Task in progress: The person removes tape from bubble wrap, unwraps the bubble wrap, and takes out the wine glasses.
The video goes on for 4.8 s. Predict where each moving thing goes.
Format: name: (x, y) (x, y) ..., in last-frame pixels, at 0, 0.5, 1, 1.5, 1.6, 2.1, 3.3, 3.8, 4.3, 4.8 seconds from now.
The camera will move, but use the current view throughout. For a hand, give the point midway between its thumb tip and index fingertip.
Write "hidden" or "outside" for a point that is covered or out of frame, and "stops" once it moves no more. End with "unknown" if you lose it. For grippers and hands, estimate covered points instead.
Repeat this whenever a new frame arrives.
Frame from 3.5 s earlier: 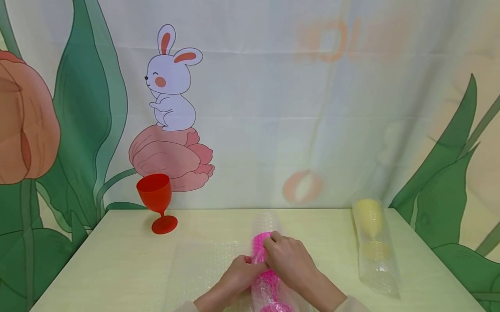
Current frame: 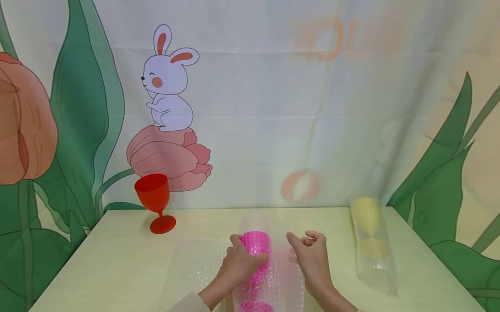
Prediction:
pink plastic wine glass: (255, 270) (254, 270) (253, 269) (252, 269) (252, 269) (249, 269) (233, 266) (230, 268) (229, 268) (222, 268)
left hand: (247, 237) (246, 237) (242, 236) (241, 234) (244, 232) (256, 236) (236, 234) (230, 235) (228, 236) (224, 237)
right hand: (286, 224) (280, 237) (276, 247) (283, 245) (283, 246) (283, 247) (282, 247) (280, 245) (280, 250) (283, 251)

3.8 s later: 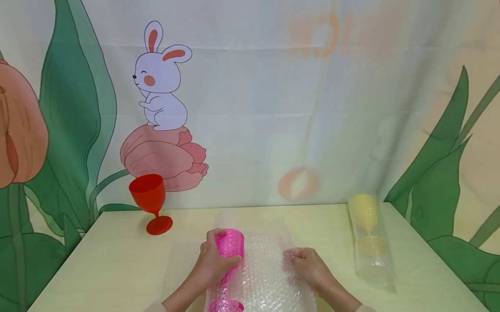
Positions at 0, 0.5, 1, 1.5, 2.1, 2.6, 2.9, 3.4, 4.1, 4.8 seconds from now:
pink plastic wine glass: (228, 268) (227, 268) (219, 268) (213, 268) (200, 268) (192, 271) (191, 270) (185, 270) (180, 270) (177, 270)
clear bubble wrap sheet: (259, 265) (259, 265) (257, 266) (253, 267) (250, 269) (248, 270) (247, 270) (246, 270) stops
left hand: (228, 235) (225, 235) (221, 237) (221, 241) (200, 243) (191, 246) (191, 244) (189, 247) (182, 250) (179, 253)

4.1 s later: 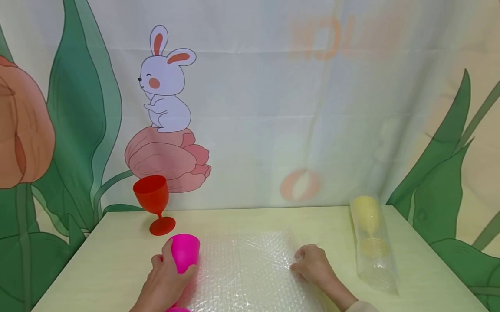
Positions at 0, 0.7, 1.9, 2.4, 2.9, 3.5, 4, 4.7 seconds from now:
pink plastic wine glass: (183, 270) (180, 270) (173, 269) (173, 270) (173, 270) (163, 270) (159, 270) (153, 266)
clear bubble wrap sheet: (247, 271) (244, 272) (240, 272) (239, 272) (239, 272) (235, 271) (232, 271) (230, 270)
left hand: (185, 250) (182, 253) (178, 253) (177, 253) (176, 253) (170, 254) (162, 254) (161, 249)
right hand: (286, 252) (287, 249) (281, 253) (276, 263) (274, 263) (270, 266) (264, 265) (260, 271)

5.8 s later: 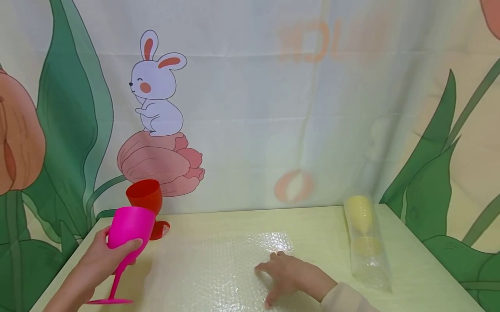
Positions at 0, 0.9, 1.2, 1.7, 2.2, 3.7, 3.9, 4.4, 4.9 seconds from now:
pink plastic wine glass: (126, 248) (151, 219) (159, 211) (166, 197) (177, 192) (189, 194) (189, 197) (188, 199) (190, 201)
left hand: (136, 227) (157, 201) (166, 196) (171, 186) (179, 182) (191, 186) (190, 188) (191, 191) (191, 193)

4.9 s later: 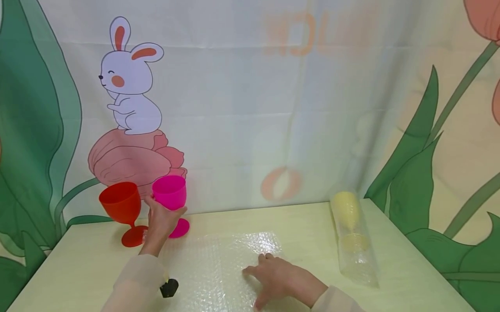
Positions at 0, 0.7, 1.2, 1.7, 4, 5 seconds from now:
left hand: (173, 195) (173, 196) (170, 199) (169, 207) unknown

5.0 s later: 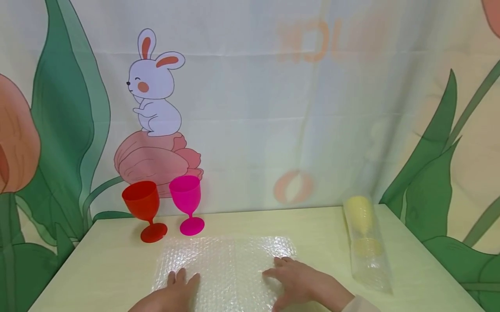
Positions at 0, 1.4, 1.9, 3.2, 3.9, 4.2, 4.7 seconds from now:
right hand: (261, 278) (295, 241) (312, 239) (359, 223) (359, 217) (357, 214) (353, 212)

